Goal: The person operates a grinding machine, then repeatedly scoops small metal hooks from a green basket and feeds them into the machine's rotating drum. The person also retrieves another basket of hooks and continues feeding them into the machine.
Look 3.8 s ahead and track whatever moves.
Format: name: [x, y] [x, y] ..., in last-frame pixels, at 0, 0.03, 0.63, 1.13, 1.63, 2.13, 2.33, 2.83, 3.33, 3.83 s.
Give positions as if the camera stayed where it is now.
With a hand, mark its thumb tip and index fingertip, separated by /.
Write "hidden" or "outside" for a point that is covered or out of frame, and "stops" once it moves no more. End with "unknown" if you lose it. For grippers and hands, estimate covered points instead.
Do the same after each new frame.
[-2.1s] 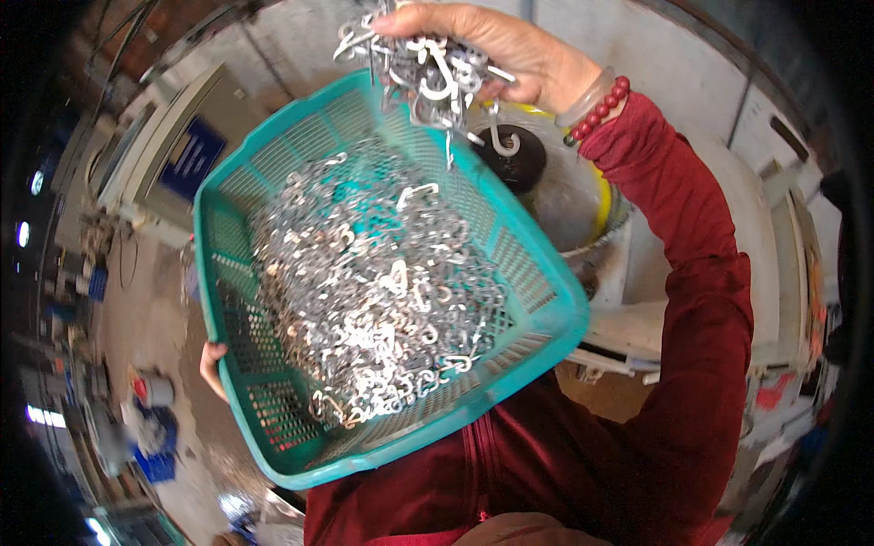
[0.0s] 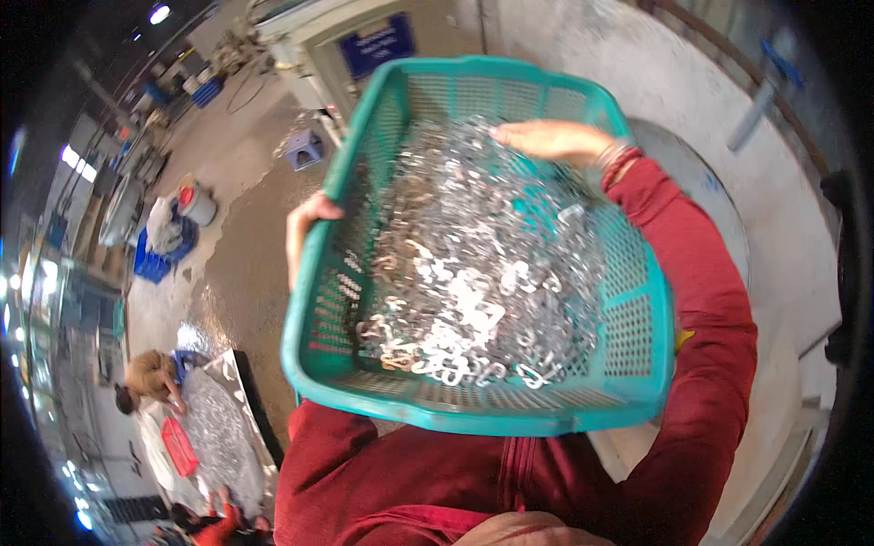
green plastic basket: [481, 253] [471, 253] [420, 239] [427, 243] [500, 263] [480, 250] [480, 249] [480, 250] [486, 246] [486, 262]
handful of metal hooks: hidden hidden hidden [494, 174] [684, 118] [732, 240] [731, 255] [705, 279] [640, 176] hidden
left hand: [339, 218]/[340, 203] [342, 223]/[334, 206] [340, 215]/[357, 214] [350, 232]/[352, 208] [339, 201]/[336, 184] [359, 184]/[360, 168] [361, 184]/[363, 169] [365, 184]/[366, 169] [364, 190]/[366, 175] [337, 217]/[333, 204]
right hand: [507, 132]/[506, 123] [480, 135]/[491, 125] [472, 204]/[476, 170] [476, 150]/[489, 155] [700, 94]/[694, 104] [750, 228]/[743, 227] [738, 244]/[736, 241] [704, 275]/[699, 275] [641, 184]/[638, 153] [498, 163]/[515, 146]

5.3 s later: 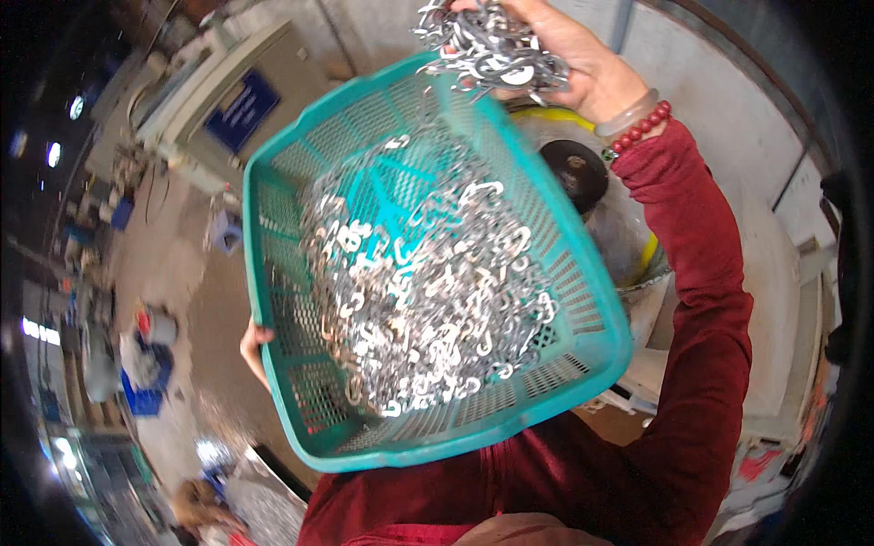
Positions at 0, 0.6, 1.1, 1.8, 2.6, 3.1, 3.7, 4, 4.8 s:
green plastic basket: [426, 266] [397, 274] [403, 278] [425, 277] [336, 313] [327, 317] [431, 280] [414, 276] [405, 279]
handful of metal hooks: [489, 49] [527, 103] [640, 109] hidden hidden hidden hidden hidden hidden
handful of metal hooks: hidden hidden hidden hidden hidden [366, 266] [458, 126] [641, 102] [613, 223]
left hand: [270, 333]/[288, 300] [248, 351]/[251, 322] [241, 346]/[238, 325] [274, 333]/[260, 317] [287, 310]/[291, 263] [282, 316]/[283, 277] [273, 324]/[275, 300] [253, 315]/[250, 294] [246, 309]/[249, 292]
right hand: outside/[437, 19] [535, 73]/[530, 81] [633, 94]/[627, 95] [635, 182]/[660, 190] [323, 241]/[320, 212] [367, 272]/[356, 258] [436, 78]/[421, 76] [654, 51]/[645, 47] [605, 222]/[617, 229]

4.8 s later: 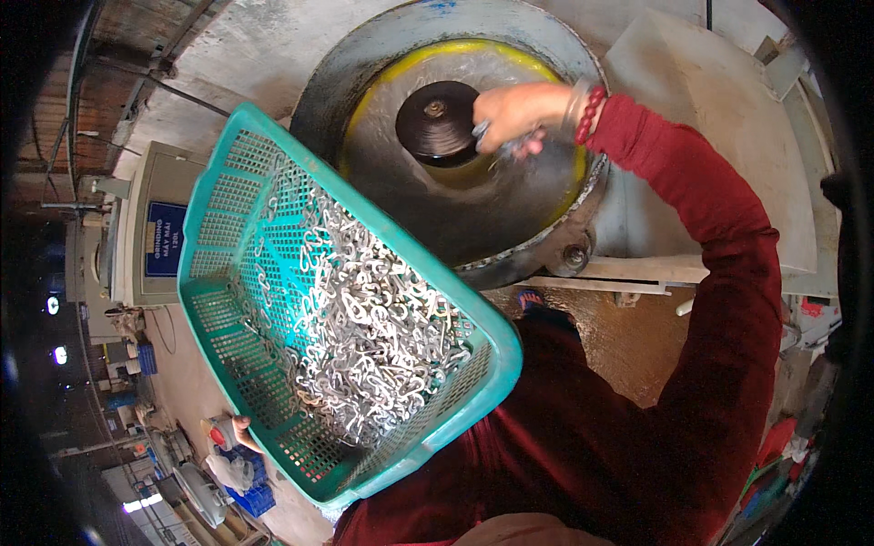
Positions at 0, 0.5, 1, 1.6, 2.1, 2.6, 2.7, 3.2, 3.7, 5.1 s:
green plastic basket: [339, 314] [347, 305] [297, 369] [305, 364] [356, 311] [332, 309] [331, 308] [328, 306] [355, 307] [311, 309]
handful of metal hooks: hidden hidden hidden [270, 314] [181, 203] [510, 33] [514, 44] outside hidden hidden
left hand: [232, 418]/[228, 403] [246, 419]/[243, 403] [262, 412]/[250, 412] [259, 418]/[251, 416] [254, 409]/[254, 372] [234, 411]/[237, 377] [233, 414]/[235, 380] [239, 425]/[239, 394] [241, 418]/[241, 387] [261, 341]/[238, 299]
right hand: [492, 147]/[513, 145] [260, 115]/[246, 99] [364, 340]/[334, 284] [261, 325]/[259, 301] [140, 184]/[161, 206] [493, 16]/[489, 31] [509, 26]/[501, 32] [436, 1]/[431, 2] [292, 107]/[287, 113] [282, 255]/[304, 245]

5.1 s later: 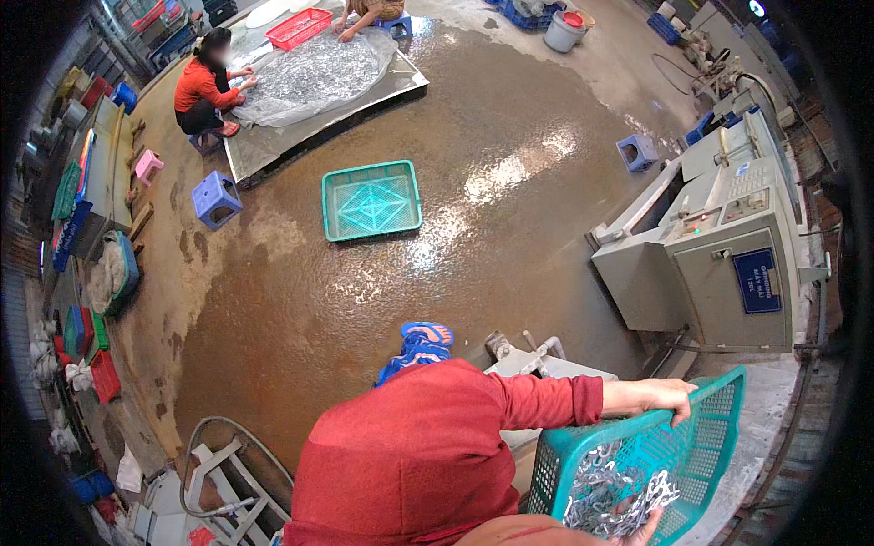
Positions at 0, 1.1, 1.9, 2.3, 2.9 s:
green plastic basket: [635, 471] [597, 464] [609, 451] [591, 449] [617, 506]
handful of metal hooks: [642, 505] outside outside [627, 525] hidden
left hand: [673, 428]/[698, 406] [688, 381]/[681, 379] [681, 379]/[677, 370] [680, 363]/[678, 352] [670, 427]/[677, 421]
right hand: [663, 497]/[651, 484] outside outside [623, 516]/[625, 511] outside

